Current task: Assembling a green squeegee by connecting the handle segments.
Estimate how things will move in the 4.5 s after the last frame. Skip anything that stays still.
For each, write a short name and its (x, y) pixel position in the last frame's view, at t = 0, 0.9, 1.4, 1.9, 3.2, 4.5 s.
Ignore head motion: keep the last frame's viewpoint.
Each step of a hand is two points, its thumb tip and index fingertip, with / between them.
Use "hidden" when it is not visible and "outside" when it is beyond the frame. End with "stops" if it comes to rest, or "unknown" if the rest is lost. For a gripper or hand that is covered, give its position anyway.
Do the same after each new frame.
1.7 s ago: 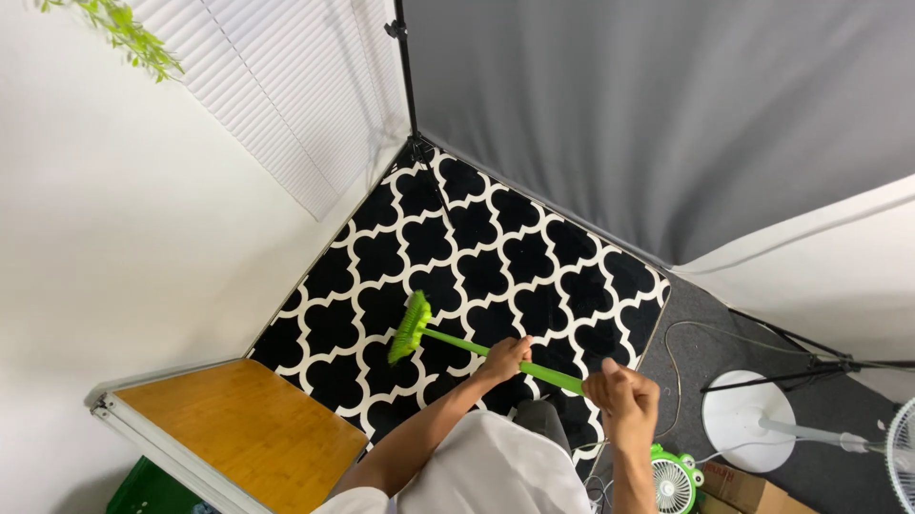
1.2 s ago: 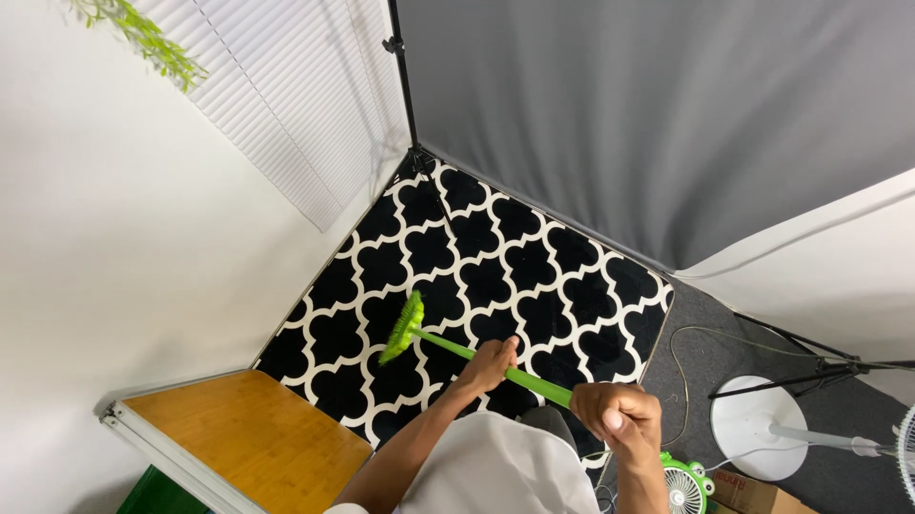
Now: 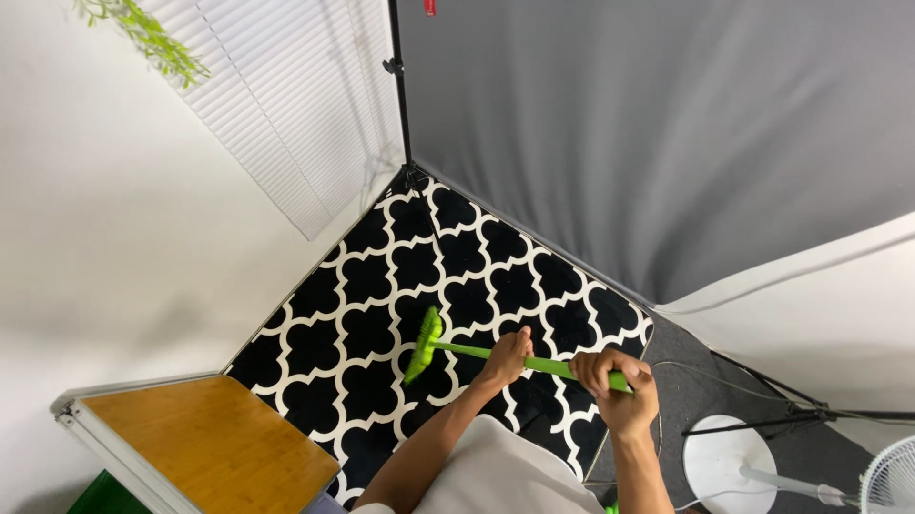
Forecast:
green long-handled broom: (492, 356) (535, 354) (550, 356) (554, 369) (536, 379) (517, 372)
left hand: (526, 325)/(521, 361) (565, 328)/(562, 366) (591, 364)/(605, 340) (582, 357)/(566, 367) (563, 368)/(552, 372) (573, 379)/(553, 390)
right hand: (632, 364)/(609, 392) (659, 358)/(625, 384) (531, 356)/(529, 346) (528, 360)/(527, 355) (517, 371)/(518, 364) (521, 357)/(514, 345)

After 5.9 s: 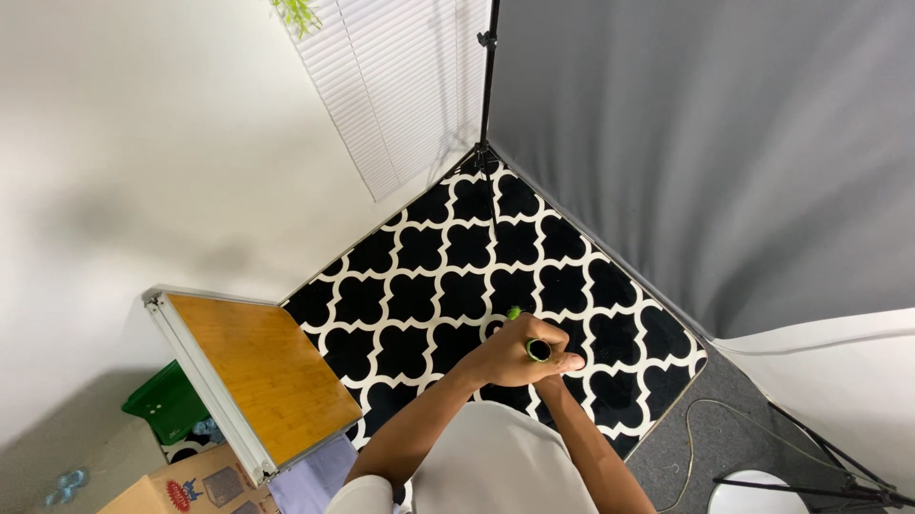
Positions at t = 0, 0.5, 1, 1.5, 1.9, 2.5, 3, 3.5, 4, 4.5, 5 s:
green long-handled broom: (533, 346) (566, 344) (524, 329) (551, 340) (493, 329) (559, 348) (533, 348) (539, 355) (527, 361) (516, 364) (542, 353)
left hand: (580, 365)/(550, 372) (588, 352)/(571, 355) (566, 340)/(539, 336) (559, 329)/(550, 342) (513, 310)/(501, 322) (520, 282)/(549, 335) (530, 301)/(546, 349) (527, 324)/(525, 359) (507, 321)/(499, 355) (494, 374)/(511, 391) (521, 319)/(526, 355)
right hand: (534, 338)/(533, 332) (548, 346)/(548, 341) (511, 333)/(517, 334) (533, 338)/(531, 327) (472, 324)/(477, 321) (537, 353)/(537, 346) (509, 343)/(510, 342) (506, 360)/(506, 341) (493, 349)/(499, 348) (502, 393)/(506, 385) (518, 352)/(524, 347)

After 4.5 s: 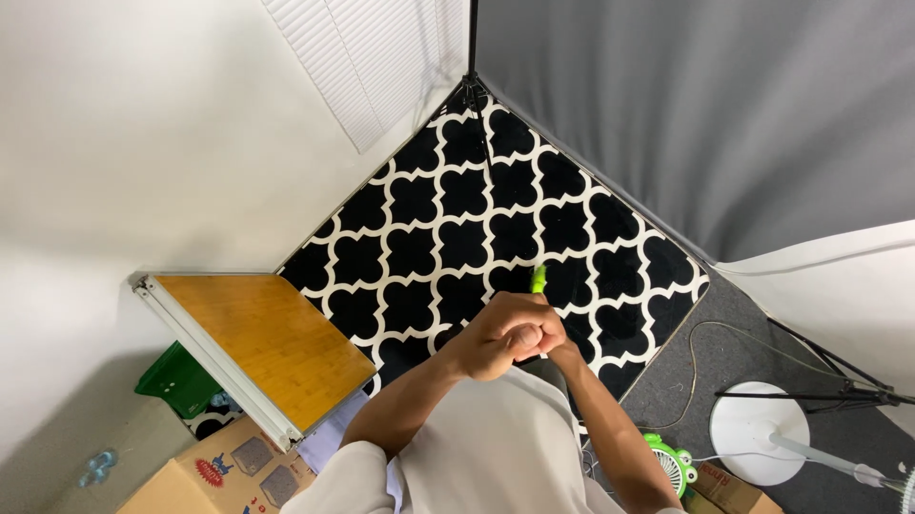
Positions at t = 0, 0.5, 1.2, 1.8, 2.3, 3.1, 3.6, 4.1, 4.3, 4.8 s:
green long-handled broom: (536, 314) (558, 298) (547, 295) (487, 279) (522, 289) (481, 277) (526, 297) (611, 332) (613, 340) (520, 296)
left hand: (530, 337)/(543, 348) (540, 267)/(546, 304) (522, 261)/(530, 296) (481, 247)/(473, 282) (502, 316)/(517, 319) (438, 259)/(468, 293) (528, 327)/(530, 344) (605, 288)/(617, 312) (611, 330)/(618, 339) (532, 297)/(519, 318)
right hand: (518, 341)/(521, 332) (530, 297)/(536, 292) (517, 308)/(518, 301) (460, 278)/(466, 274) (496, 329)/(498, 300) (450, 280)/(455, 282) (506, 312)/(512, 304) (605, 300)/(587, 314) (604, 298)/(587, 315) (510, 267)/(495, 285)

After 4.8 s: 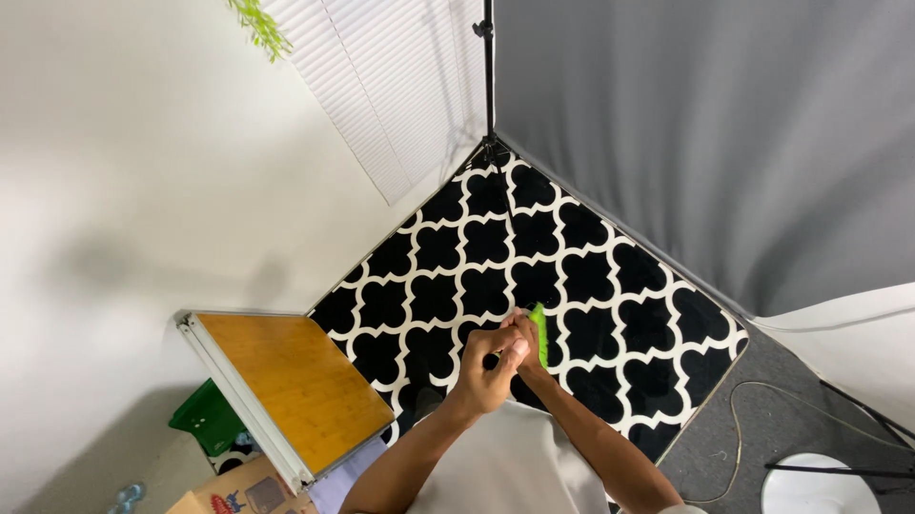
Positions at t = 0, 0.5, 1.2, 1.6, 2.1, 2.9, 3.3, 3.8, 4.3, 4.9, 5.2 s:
green long-handled broom: (523, 343) (511, 350) (490, 320) (507, 330) (541, 335) (526, 345) (562, 346) (495, 323) (554, 326) (499, 306) (464, 309)
left hand: (522, 341)/(511, 363) (508, 390)/(490, 396) (501, 327)/(495, 349) (506, 353)/(494, 369) (511, 309)/(502, 337) (501, 345)/(485, 363) (529, 313)/(522, 344) (476, 306)/(463, 332) (551, 318)/(532, 328) (490, 285)/(477, 305) (483, 303)/(473, 310)
right hand: (519, 314)/(505, 333) (527, 313)/(504, 342) (507, 295)/(490, 318) (517, 300)/(501, 326) (571, 308)/(544, 325) (538, 303)/(519, 336) (581, 324)/(555, 340) (503, 296)/(488, 310) (573, 300)/(542, 325) (492, 315)/(495, 299) (461, 317)/(465, 313)

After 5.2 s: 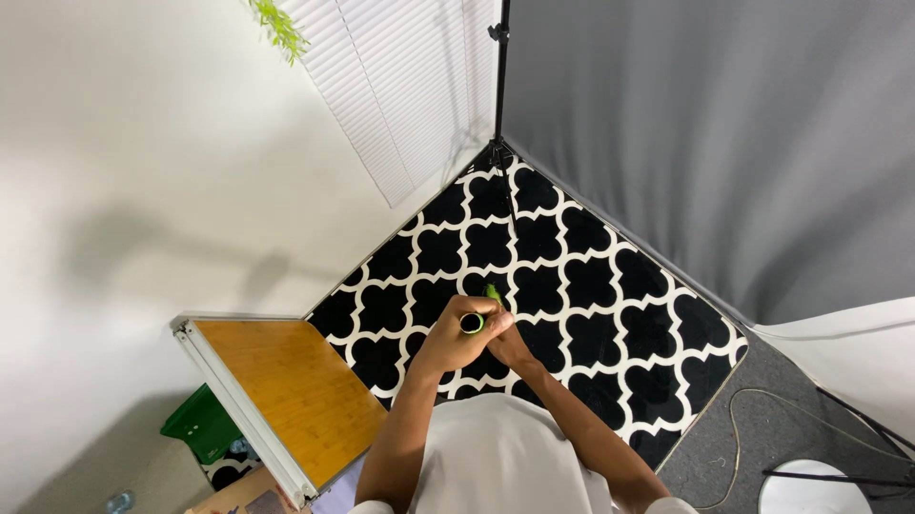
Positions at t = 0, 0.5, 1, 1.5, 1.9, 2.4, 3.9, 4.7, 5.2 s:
green long-handled broom: (482, 321) (571, 345) (504, 332) (571, 329) (506, 325) (495, 349) (585, 353) (506, 350) (567, 336)
left hand: (510, 319)/(498, 326) (564, 330)/(549, 348) (527, 342)/(521, 343) (561, 341)/(533, 345) (506, 323)/(487, 331) (526, 378)/(486, 379) (587, 364)/(551, 363) (547, 381)/(514, 383) (557, 329)/(548, 336)
right hand: (474, 327)/(478, 323) (562, 341)/(565, 339) (498, 328)/(508, 332) (555, 333)/(563, 330) (499, 320)/(504, 322) (499, 345)/(501, 343) (568, 355)/(567, 347) (502, 353)/(508, 348) (556, 326)/(562, 329)

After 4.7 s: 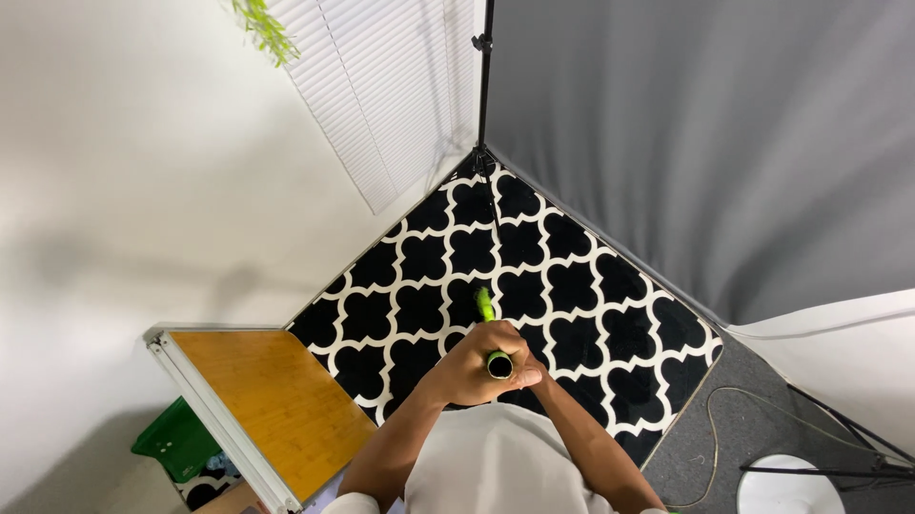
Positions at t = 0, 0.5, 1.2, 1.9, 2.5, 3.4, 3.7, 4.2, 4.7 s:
green long-handled broom: (496, 350) (554, 336) (544, 354) (488, 372) (527, 419) (461, 391) (517, 410) (539, 396) (510, 414)
left hand: (540, 377)/(507, 380) (545, 329)/(537, 336) (558, 354)/(529, 368) (489, 381)/(476, 394) (539, 447)/(506, 455) (514, 416)/(490, 421) (556, 439)/(535, 443) (562, 401)/(533, 406) (561, 459)/(524, 461)
right hand: (491, 354)/(497, 350) (542, 327)/(549, 331) (526, 358)/(538, 356) (473, 367)/(478, 369) (521, 420)/(528, 411) (456, 371)/(442, 370) (503, 397)/(508, 396) (519, 384)/(522, 379) (504, 410)/(509, 411)

